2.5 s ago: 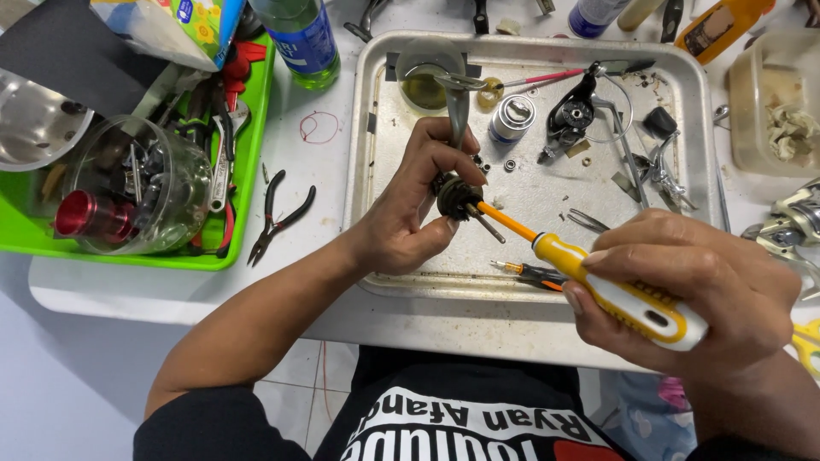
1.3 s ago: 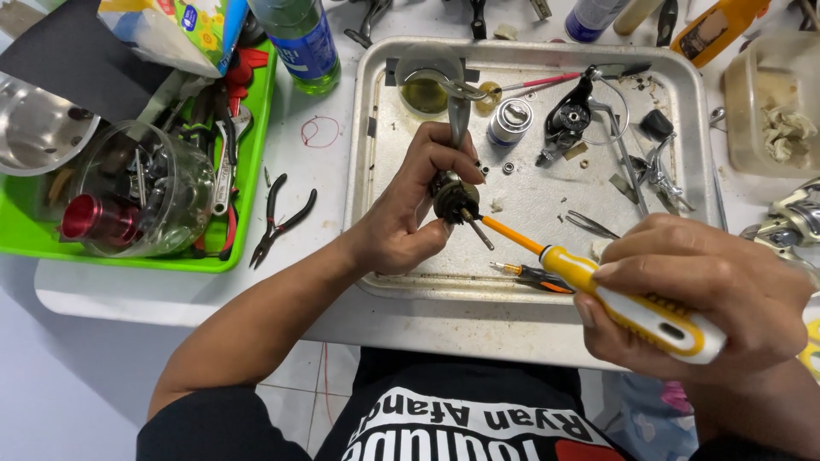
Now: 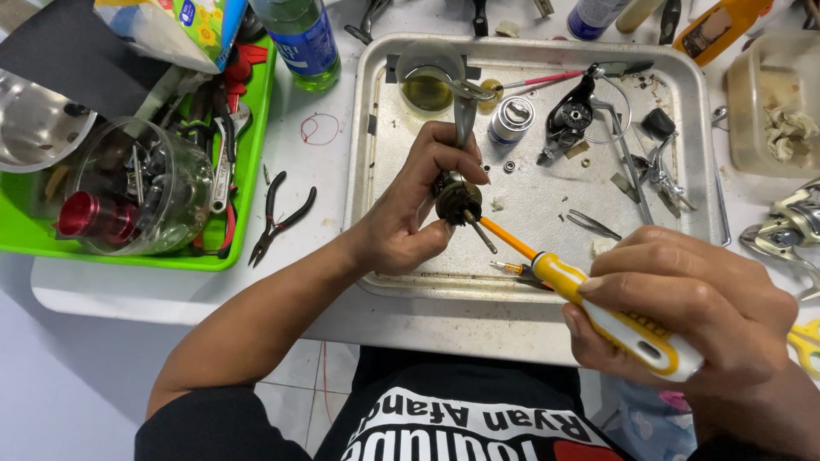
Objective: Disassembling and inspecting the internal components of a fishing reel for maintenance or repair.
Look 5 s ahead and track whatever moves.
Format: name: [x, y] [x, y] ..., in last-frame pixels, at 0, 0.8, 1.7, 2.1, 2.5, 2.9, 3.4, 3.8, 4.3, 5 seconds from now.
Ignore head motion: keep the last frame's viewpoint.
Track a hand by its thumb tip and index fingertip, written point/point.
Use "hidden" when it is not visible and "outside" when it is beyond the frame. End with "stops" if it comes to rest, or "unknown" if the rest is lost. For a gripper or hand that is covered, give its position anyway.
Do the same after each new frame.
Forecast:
grey fishing reel body with shaft: [456, 188] [459, 188] [453, 182] [433, 156] [423, 148] [424, 146] [421, 147] [422, 148] [429, 155] [441, 163]
yellow and white screwdriver: [592, 300] [593, 290] [675, 261] [578, 144] [493, 209] [482, 226] [445, 215] stops
black round clutch ring: hidden hidden hidden [470, 163] [470, 163] [470, 163] [465, 165] [466, 160] [471, 148] [452, 197]
left hand: [437, 229]/[478, 181] [438, 230]/[482, 181] [431, 221]/[476, 171] [434, 190]/[453, 142] [422, 181]/[437, 133] [418, 179]/[435, 128] [417, 181]/[435, 131] [416, 182]/[434, 130] [420, 193]/[444, 138] [431, 198]/[460, 146]
right hand: [556, 307]/[593, 276] [550, 295]/[584, 271] [644, 268]/[683, 246] [572, 160]/[563, 130] [525, 222]/[504, 194] [508, 245]/[506, 211] [472, 178]/[495, 164] [473, 162]/[485, 167] [492, 149]/[504, 131] [478, 191]/[489, 186]

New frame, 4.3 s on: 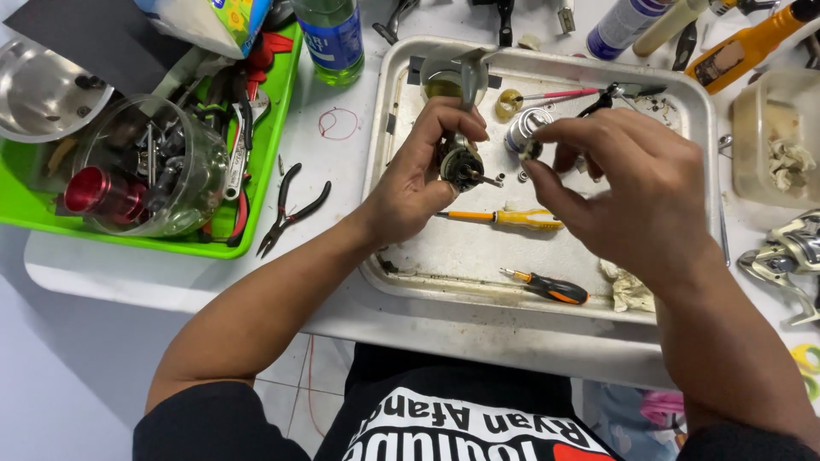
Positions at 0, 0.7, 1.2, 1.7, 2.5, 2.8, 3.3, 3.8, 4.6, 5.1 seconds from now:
grey fishing reel body with shaft: [460, 156] [471, 165] [474, 168] [474, 168] [473, 167] [472, 168] [473, 166] [473, 164] stops
black round clutch ring: [530, 150] [522, 195] [494, 187] [492, 187] [491, 186] [488, 186] [489, 182] [496, 180] stops
left hand: [447, 193]/[477, 140] [457, 199]/[492, 150] [463, 206]/[503, 154] [465, 207]/[504, 153] [466, 200]/[503, 147] [466, 198]/[501, 147] [466, 181]/[501, 141] [470, 182]/[501, 141] [473, 182]/[501, 136] [461, 181]/[500, 134]
right hand: [523, 155]/[538, 139] [510, 195]/[522, 191] [493, 198]/[503, 184] [488, 197]/[497, 188] [488, 197]/[493, 181] [480, 203]/[494, 181] [508, 189]/[510, 167] [500, 192]/[510, 173] [489, 184]/[502, 169] [487, 184]/[495, 170]

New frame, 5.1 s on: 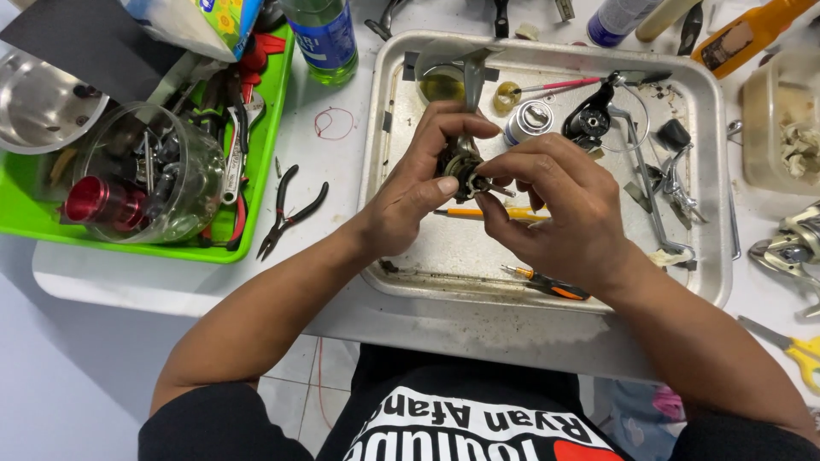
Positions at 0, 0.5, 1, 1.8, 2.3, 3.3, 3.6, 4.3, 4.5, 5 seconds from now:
black round clutch ring: [478, 183] [475, 181] [476, 179] [470, 187] [472, 182] [456, 156] [456, 155] [468, 168] stops
small silver ball bearing: hidden hidden hidden hidden hidden [522, 171] [522, 171] [529, 154] [533, 159] hidden
left hand: [451, 182]/[491, 132] [454, 188]/[488, 133] [460, 186]/[489, 130] [469, 188]/[487, 148] [461, 202]/[481, 138] [448, 186]/[465, 116] [451, 186]/[466, 116] [462, 194]/[483, 144] [462, 197]/[483, 150] [467, 189]/[480, 156]
right hand: [479, 183]/[487, 169] [476, 189]/[484, 173] [476, 195]/[483, 172] [479, 187]/[499, 178] [494, 175]/[503, 163] [544, 175]/[541, 161] [538, 183]/[532, 162] [530, 165]/[539, 148] [534, 171]/[543, 152] [503, 181]/[509, 164]

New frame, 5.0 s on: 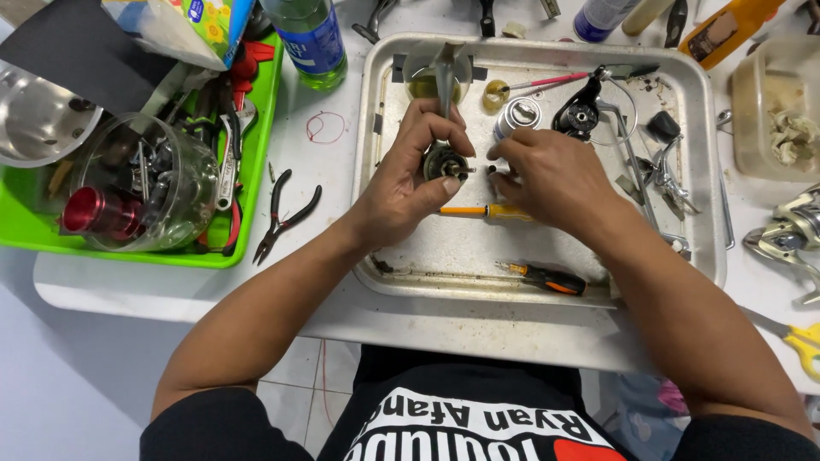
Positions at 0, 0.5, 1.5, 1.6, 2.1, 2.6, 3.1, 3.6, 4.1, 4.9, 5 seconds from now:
grey fishing reel body with shaft: [445, 155] [454, 159] [455, 163] [454, 162] [456, 163] [461, 167] [453, 169] [462, 180] [460, 170] [462, 227] [466, 236]
black round clutch ring: [451, 166] [465, 172] [473, 169] [472, 169] [475, 168] [480, 175] [466, 182] [473, 198] [466, 186] [452, 235] [457, 239]
left hand: [456, 186]/[468, 154] [469, 192]/[475, 156] [481, 187]/[476, 152] [477, 188]/[475, 150] [483, 188]/[475, 148] [475, 198]/[485, 146] [463, 190]/[454, 168] [457, 216]/[456, 193] [461, 204]/[469, 157] [441, 229]/[480, 179] [446, 231]/[496, 195]
right hand: [496, 178]/[501, 161] [500, 177]/[509, 164] [489, 175]/[501, 163] [486, 174]/[500, 162] [495, 179]/[501, 157] [493, 183]/[498, 164] [478, 190]/[491, 171] [480, 212]/[489, 178] [489, 189]/[487, 156] [526, 185]/[568, 115] [522, 180]/[524, 130]

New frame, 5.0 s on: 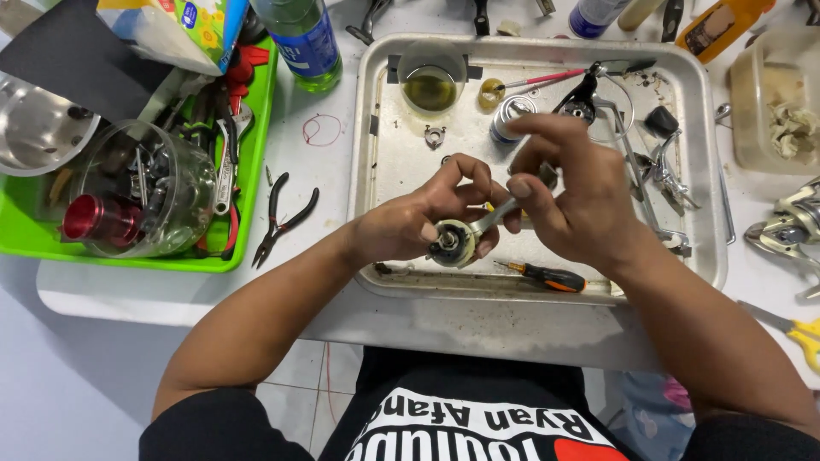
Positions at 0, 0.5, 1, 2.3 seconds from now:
grey fishing reel body with shaft: [459, 237] [469, 177] [423, 129] [424, 129]
black round clutch ring: [450, 241] [458, 160] [410, 107] [410, 101]
crumpled stained tissue: [617, 286] [617, 286] [628, 273] [636, 276]
left hand: [438, 233]/[488, 195] [479, 188]/[499, 166] [433, 127]/[435, 75] [425, 124]/[435, 78]
right hand: [514, 180]/[515, 130] [560, 120]/[522, 112] [611, 277]/[638, 253] [566, 231]/[568, 191]

